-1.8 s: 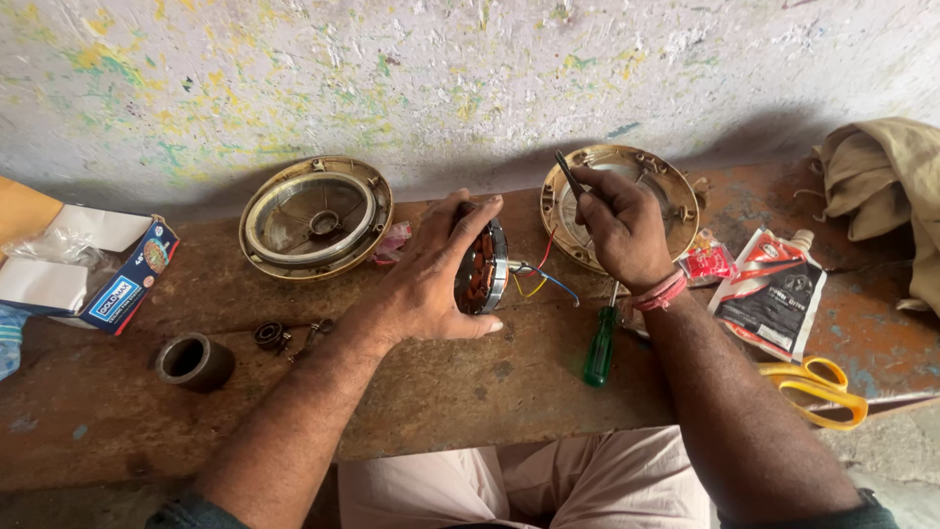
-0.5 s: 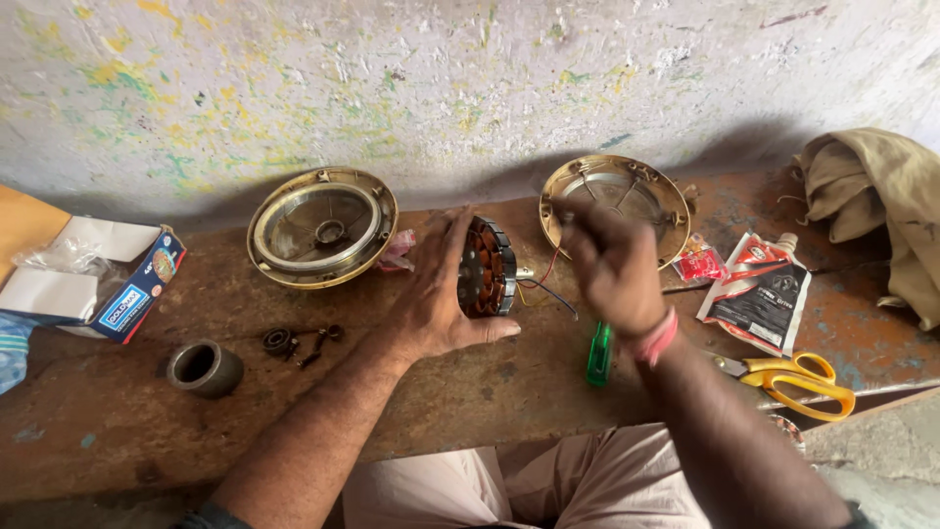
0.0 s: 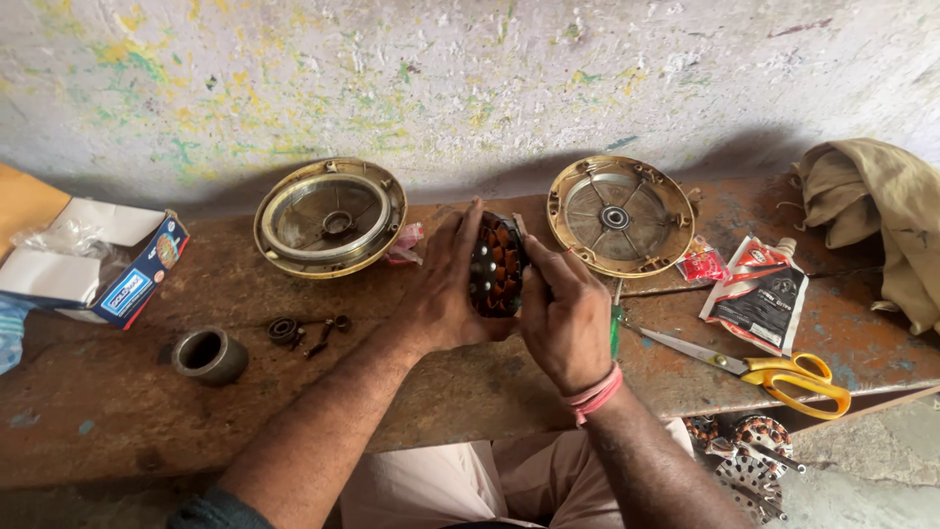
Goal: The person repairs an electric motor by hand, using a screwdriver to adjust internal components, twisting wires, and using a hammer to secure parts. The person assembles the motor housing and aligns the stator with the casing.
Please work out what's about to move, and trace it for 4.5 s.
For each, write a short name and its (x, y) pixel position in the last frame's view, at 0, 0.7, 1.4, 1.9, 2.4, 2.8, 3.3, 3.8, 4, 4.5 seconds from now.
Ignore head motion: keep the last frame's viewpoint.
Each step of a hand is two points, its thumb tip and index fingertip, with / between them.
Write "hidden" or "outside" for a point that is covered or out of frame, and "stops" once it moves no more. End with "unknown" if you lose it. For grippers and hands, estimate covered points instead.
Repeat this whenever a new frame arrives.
dark folded sandpaper strip: (520, 231) (563, 225) hidden hidden hidden hidden hidden hidden hidden hidden
right hand: (533, 268)/(530, 237) (578, 267)/(579, 231) (524, 281)/(524, 249) (529, 261)/(510, 224) (530, 243)/(510, 224) (534, 279)/(519, 238) (528, 270)/(513, 231) (531, 271)/(514, 232) (515, 223)/(495, 206) (515, 221)/(496, 210)

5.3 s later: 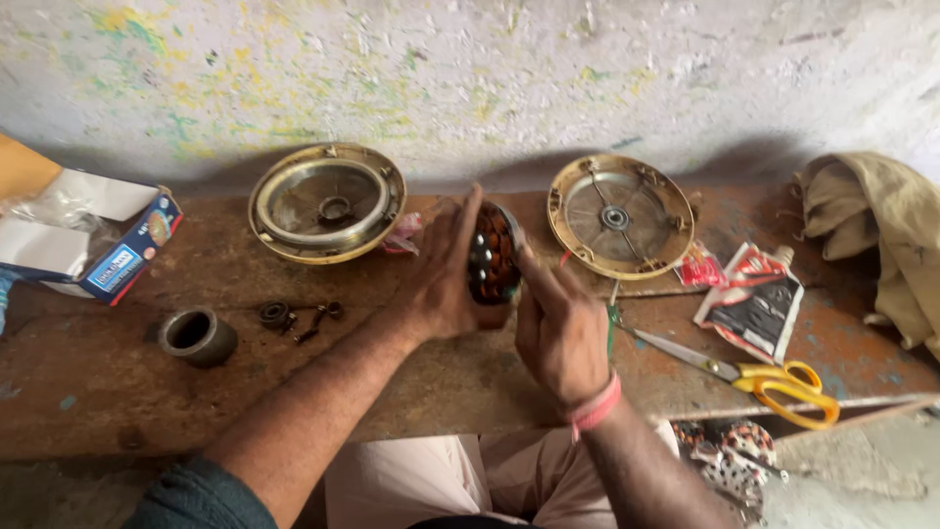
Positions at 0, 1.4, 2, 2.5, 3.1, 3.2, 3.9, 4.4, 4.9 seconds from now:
left hand: (507, 314)/(467, 187) (512, 313)/(472, 192) (505, 308)/(464, 188) (503, 312)/(468, 189) (509, 312)/(466, 186) (506, 311)/(469, 191) (509, 313)/(470, 194) (510, 318)/(469, 193) (512, 318)/(489, 195)
right hand: (535, 280)/(524, 246) (525, 231)/(507, 209) (530, 283)/(518, 252) (528, 272)/(517, 242) (525, 291)/(519, 254) (526, 271)/(514, 229) (514, 216)/(499, 214) (510, 215)/(493, 201) (615, 181)/(601, 174)

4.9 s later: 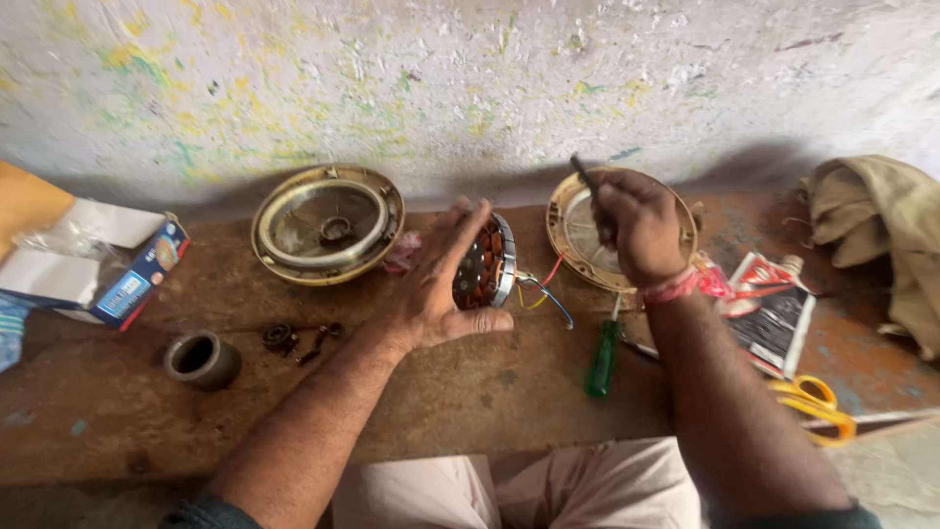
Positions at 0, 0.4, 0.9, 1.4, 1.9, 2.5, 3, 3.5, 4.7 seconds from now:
dark folded sandpaper strip: (585, 175) (563, 195) (527, 212) hidden hidden hidden hidden hidden hidden
left hand: (506, 329)/(479, 207) (509, 314)/(460, 193) (510, 316)/(458, 200) (504, 316)/(462, 208) (503, 315)/(459, 202) (501, 325)/(464, 210) (497, 316)/(457, 205) stops
right hand: (606, 187)/(592, 179) (578, 212)/(566, 195) (548, 237)/(535, 203) (518, 256)/(508, 224) (507, 283)/(501, 260) (508, 243)/(494, 219) (505, 256)/(494, 225) (505, 261)/(494, 228) (499, 221)/(480, 205)

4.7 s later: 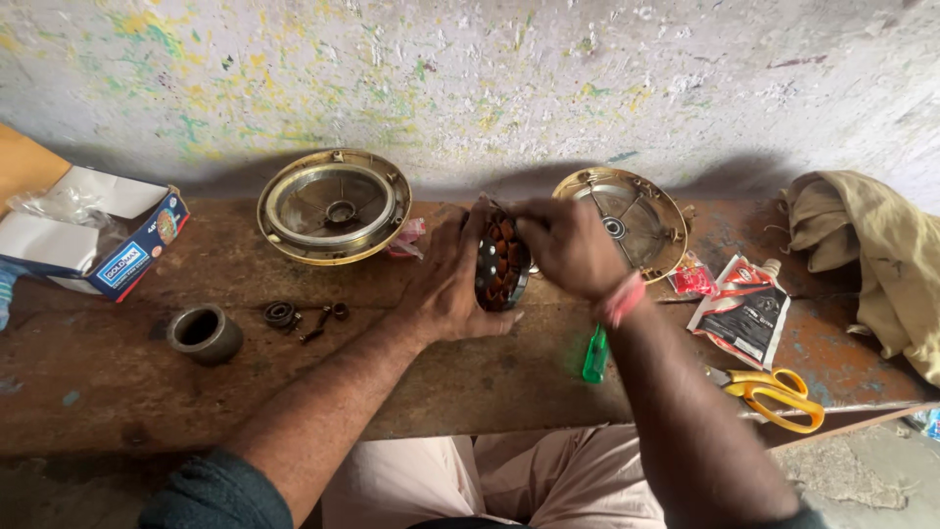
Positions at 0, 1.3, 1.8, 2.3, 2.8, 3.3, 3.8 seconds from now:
motor stator with copper windings and wires: (501, 262) (502, 252) (503, 252) (503, 256) (501, 260) (498, 259) (485, 236)
left hand: (514, 314)/(479, 202) (515, 309)/(479, 188) (513, 302)/(481, 190) (516, 308)/(478, 196) (508, 316)/(480, 196) (513, 322)/(477, 200) (496, 288)/(459, 178)
right hand: (524, 212)/(505, 196) (533, 283)/(525, 246) (533, 280)/(527, 252) (536, 285)/(527, 253) (536, 274)/(522, 241) (730, 191)/(714, 178) (563, 184)/(541, 162)

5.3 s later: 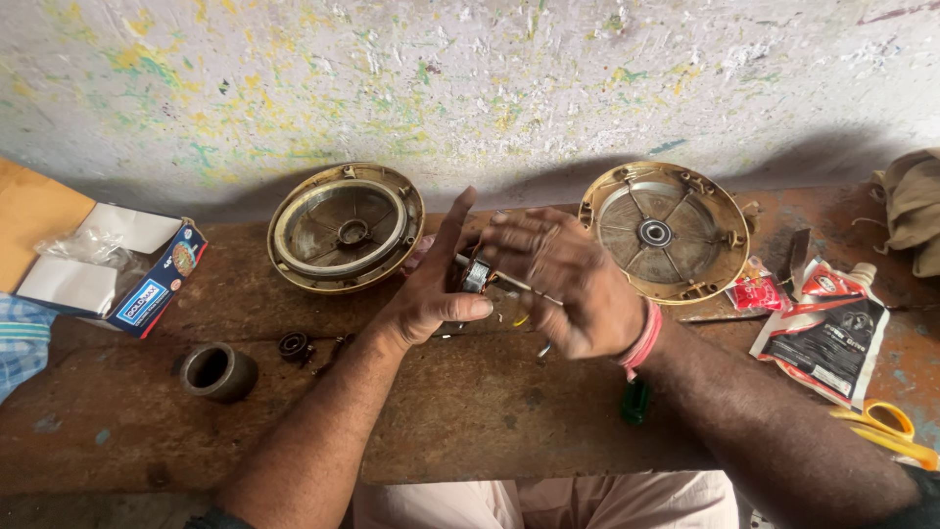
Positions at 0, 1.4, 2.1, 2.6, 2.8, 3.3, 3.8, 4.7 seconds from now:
motor stator with copper windings and wires: (476, 270) (499, 275) (504, 283) (510, 287) (508, 286) (503, 285) (511, 283) (503, 275)
left hand: (481, 311)/(463, 192) (515, 344)/(474, 200) (516, 360)/(490, 209) (537, 362)/(485, 211) (532, 359)/(486, 209) (512, 366)/(489, 207) (536, 332)/(501, 211) (529, 284)/(494, 204)
right hand: (529, 298)/(502, 269) (547, 238)/(520, 221) (524, 332)/(512, 218) (536, 266)/(524, 249) (538, 278)/(524, 240) (526, 303)/(507, 229) (527, 256)/(510, 230) (791, 217)/(825, 200)

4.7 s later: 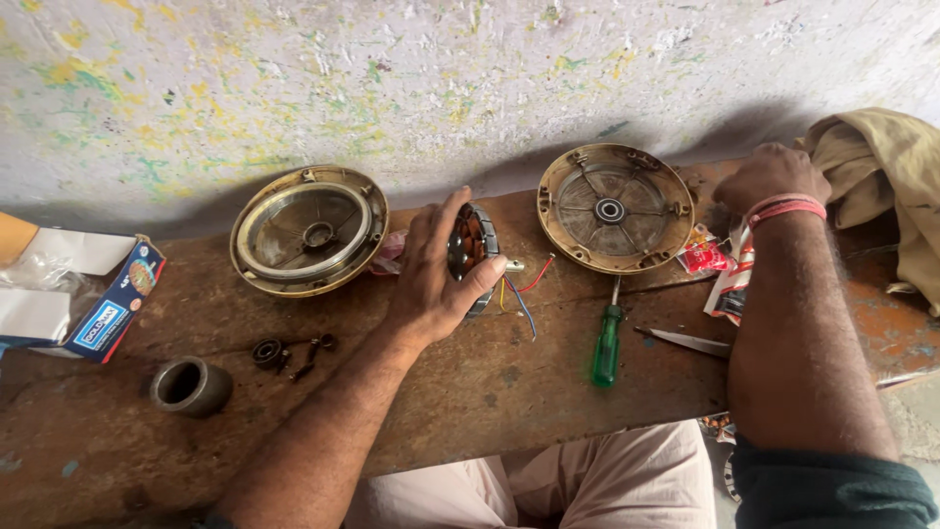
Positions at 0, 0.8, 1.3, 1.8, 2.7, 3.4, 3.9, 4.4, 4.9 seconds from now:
dark folded sandpaper strip: hidden (534, 239) (540, 230) (517, 203) (469, 209) hidden hidden hidden hidden
left hand: (498, 264)/(459, 192) (509, 324)/(449, 191) (504, 324)/(448, 192) (503, 316)/(446, 191) (503, 319)/(445, 192) (503, 302)/(432, 196) (497, 304)/(432, 195) (499, 310)/(433, 197) (502, 310)/(434, 198)
right hand: (730, 191)/(758, 173) (523, 217)/(516, 199) (544, 217)/(524, 185) (526, 226)/(532, 211) (504, 225)/(484, 206) (499, 274)/(487, 242) (494, 285)/(480, 251) (496, 276)/(486, 241) (492, 275)/(487, 240)

